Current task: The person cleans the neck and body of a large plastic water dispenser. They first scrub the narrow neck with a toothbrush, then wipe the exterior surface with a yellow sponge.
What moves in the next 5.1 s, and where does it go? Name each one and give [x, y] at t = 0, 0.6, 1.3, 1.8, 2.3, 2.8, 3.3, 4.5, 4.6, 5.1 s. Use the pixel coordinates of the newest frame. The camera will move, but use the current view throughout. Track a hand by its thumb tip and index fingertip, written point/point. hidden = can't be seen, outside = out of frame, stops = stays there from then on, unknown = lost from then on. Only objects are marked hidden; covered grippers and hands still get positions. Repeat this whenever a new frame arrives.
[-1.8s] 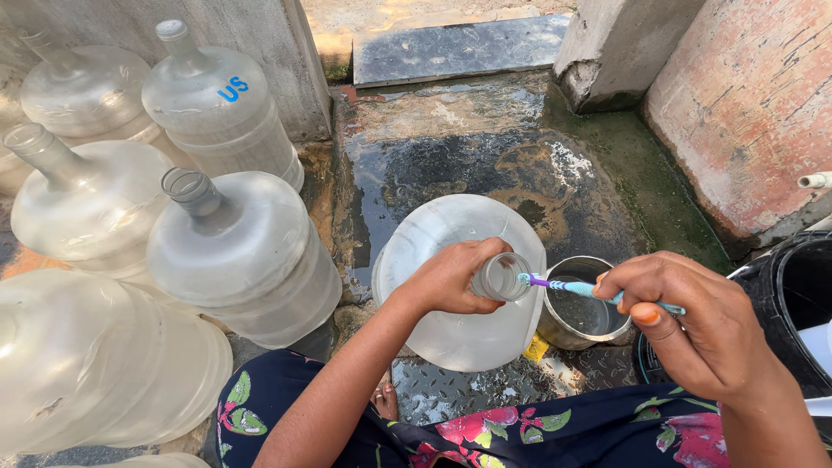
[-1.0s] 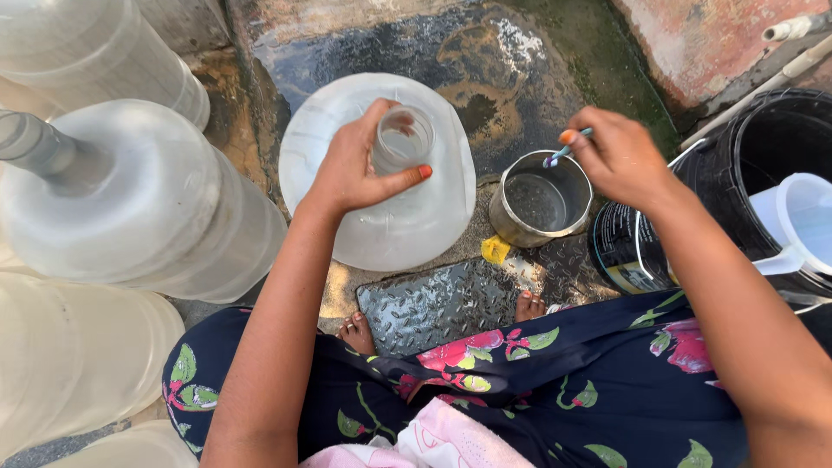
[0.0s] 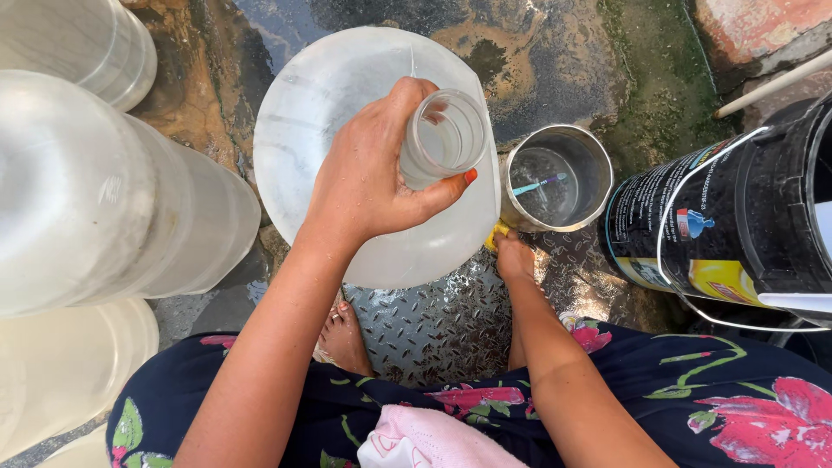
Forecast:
large dented clear plastic water jug: [377, 159] [348, 224] [351, 247] [357, 237] [356, 243] [355, 240] [338, 243] [339, 226] [340, 218] [385, 236]
yellow sponge: [497, 235] [512, 199] [598, 170] [586, 215] [583, 220] [548, 184] [414, 264] [357, 371] [365, 341] [363, 381]
left hand: [467, 179]/[439, 107] [440, 199]/[391, 125] [433, 217]/[388, 148] [438, 212]/[397, 142] [448, 217]/[406, 122] [451, 220]/[411, 128] [417, 210]/[377, 124] [417, 197]/[358, 110] [406, 180]/[355, 120] [391, 202]/[357, 133]
right hand: [501, 248]/[497, 242] [542, 163]/[510, 167] [621, 110]/[596, 125] [629, 140]/[605, 136] [611, 143]/[594, 146] [582, 135]/[561, 100] [443, 262]/[436, 225] [377, 360]/[376, 268] [390, 339]/[376, 257] [389, 380]/[365, 295]

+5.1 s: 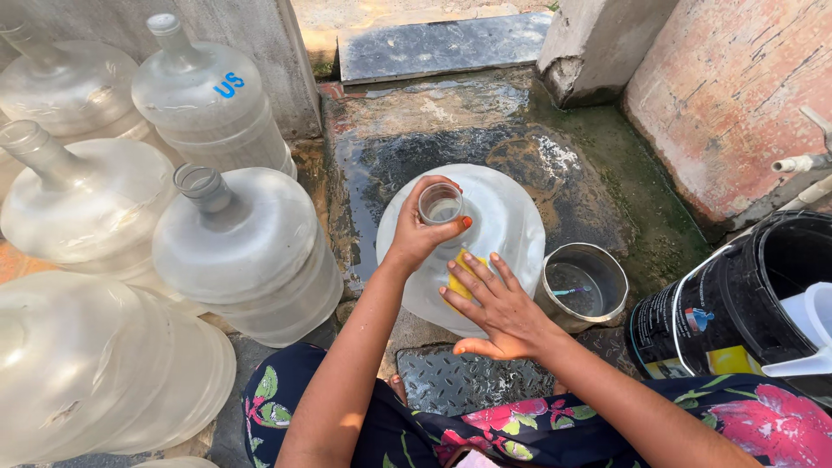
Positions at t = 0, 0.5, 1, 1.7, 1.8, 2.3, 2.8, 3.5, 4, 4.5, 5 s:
large dented clear plastic water jug: [460, 247] [452, 268] [448, 268] [442, 259] [442, 262] [435, 249] [440, 240] [436, 235] [435, 236] [433, 246] [428, 258]
yellow sponge: [464, 274] [471, 205] [458, 186] [466, 203] [476, 181] [487, 209] [461, 237] [474, 230] [479, 239] [461, 285] [478, 214]
left hand: [467, 224]/[452, 189] [448, 239]/[440, 203] [426, 207]/[416, 201] [419, 191]/[410, 189] [418, 192]/[409, 189] [402, 188]/[393, 185] [399, 184]/[389, 183] [386, 178]/[377, 179] [385, 183]/[375, 182] [389, 198]/[366, 188] [380, 206]/[364, 200]
right hand: [455, 348]/[444, 284] [459, 246]/[469, 192] [449, 211]/[454, 183] [457, 243]/[460, 202] [481, 193]/[477, 175] [448, 255]/[483, 210] [414, 294]/[460, 237] [443, 285]/[470, 232] [460, 290]/[477, 241] [445, 330]/[466, 277] [500, 233]/[476, 217]

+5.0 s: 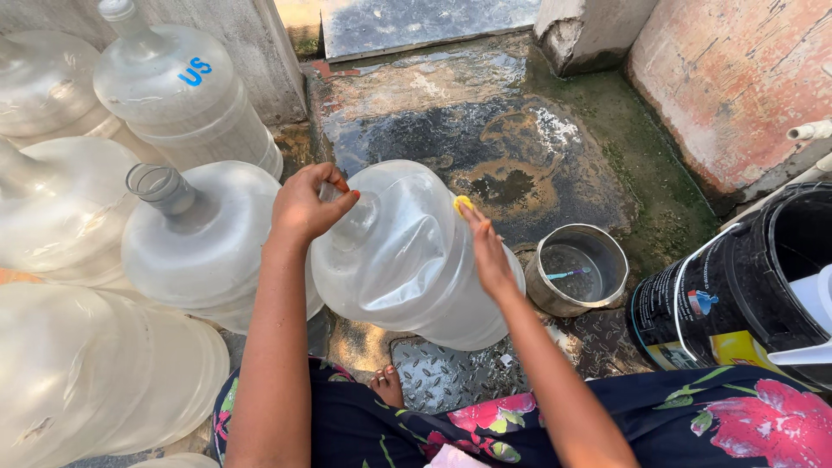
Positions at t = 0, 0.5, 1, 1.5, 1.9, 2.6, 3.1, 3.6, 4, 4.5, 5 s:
yellow sponge: [463, 205] [451, 192] [483, 229] [486, 237] [483, 237] [449, 240] [463, 244] [476, 248] [513, 271] [439, 251] [486, 249]
left hand: [356, 201]/[339, 196] [355, 216]/[346, 209] [358, 212]/[348, 204] [347, 216]/[332, 212] [341, 208]/[320, 207] [328, 210]/[306, 211] [330, 207]/[308, 205] [325, 205]/[305, 204] [324, 204]/[305, 202] [321, 201]/[300, 202] [342, 190]/[334, 187]
right hand: [485, 227]/[463, 208] [482, 204]/[456, 187] [505, 258]/[486, 232] [498, 240]/[480, 226] [497, 256]/[486, 233] [477, 278]/[464, 235] [547, 290]/[503, 301] [497, 266]/[488, 237] [501, 271]/[516, 261] [437, 303]/[443, 252] [493, 275]/[491, 246]

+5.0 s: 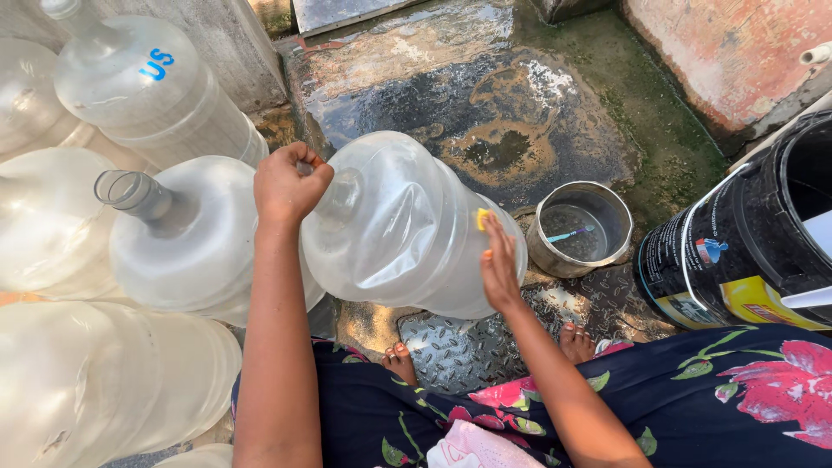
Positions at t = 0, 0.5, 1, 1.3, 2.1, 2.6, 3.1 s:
large dented clear plastic water jug: [407, 227] [401, 219] [401, 228] [400, 218] [397, 219] [393, 213] [396, 211]
yellow sponge: [482, 220] [442, 263] [519, 239] [464, 237] [465, 228] [466, 223] hidden
left hand: [325, 172]/[317, 170] [324, 170]/[305, 167] [322, 185]/[306, 180] [316, 183]/[300, 178] [308, 184]/[293, 183] [301, 180]/[285, 178] [304, 174]/[289, 171]
right hand: [491, 247]/[487, 216] [416, 323]/[436, 260] [518, 245]/[520, 231] [456, 285]/[463, 239] [556, 248]/[510, 252] [461, 272]/[465, 227] [545, 258]/[497, 256]

